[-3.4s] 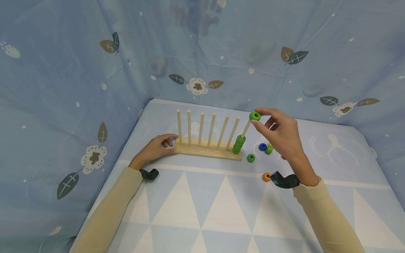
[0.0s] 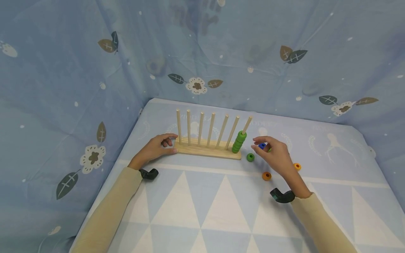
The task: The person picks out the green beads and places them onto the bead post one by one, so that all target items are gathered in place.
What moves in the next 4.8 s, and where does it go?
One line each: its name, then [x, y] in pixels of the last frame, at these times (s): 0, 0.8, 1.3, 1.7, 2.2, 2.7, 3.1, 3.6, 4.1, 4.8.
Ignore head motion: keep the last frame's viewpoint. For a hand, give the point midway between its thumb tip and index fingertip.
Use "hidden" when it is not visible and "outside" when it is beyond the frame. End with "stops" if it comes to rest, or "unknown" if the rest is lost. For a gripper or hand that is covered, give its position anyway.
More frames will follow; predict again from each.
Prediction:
green wooden bead: [251, 157] [251, 157] [251, 157] [251, 157] [251, 157] [252, 154] [254, 152] [254, 150] [256, 147] [259, 142]
right hand: [252, 144] [250, 154] [249, 157] [248, 159] [248, 159] [249, 156] [251, 154] [252, 152] [254, 148] [256, 142]

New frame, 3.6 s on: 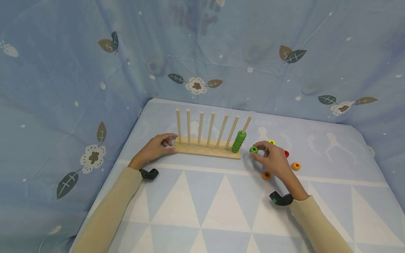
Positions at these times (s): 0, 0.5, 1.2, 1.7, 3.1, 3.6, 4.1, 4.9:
green wooden bead: [254, 150] [256, 146] [259, 141] [260, 137] [261, 123] [261, 119] [259, 115] [253, 115]
right hand: [251, 152] [253, 148] [255, 142] [257, 137] [258, 123] [259, 119] [256, 116] [250, 115]

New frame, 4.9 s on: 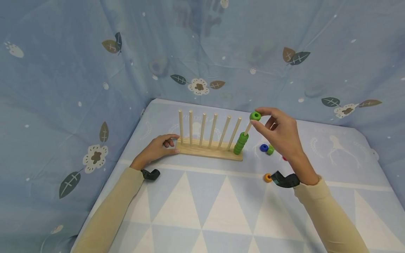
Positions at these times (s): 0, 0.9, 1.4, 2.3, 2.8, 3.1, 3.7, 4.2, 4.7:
green wooden bead: [255, 117] [246, 132] stops
right hand: [253, 117] [252, 119] [261, 125] [270, 137] [273, 142] [274, 146] [272, 149] [269, 150] [268, 151]

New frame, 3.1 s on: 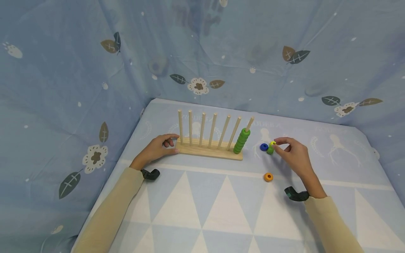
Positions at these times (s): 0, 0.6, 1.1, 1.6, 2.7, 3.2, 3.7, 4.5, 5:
right hand: [274, 145] [272, 148] [269, 149] [268, 150] [267, 153] [268, 151] [271, 149] [271, 145] [271, 144]

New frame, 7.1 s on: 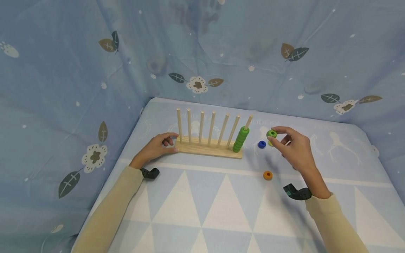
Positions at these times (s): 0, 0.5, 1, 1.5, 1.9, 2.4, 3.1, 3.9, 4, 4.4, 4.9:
green wooden bead: [271, 134] [271, 132] [270, 130] [269, 128] [268, 126] [266, 123] [263, 119] [259, 116] [259, 116] [257, 115] hidden
right hand: [269, 134] [269, 132] [268, 131] [267, 129] [266, 127] [264, 123] [262, 120] [258, 117] stops

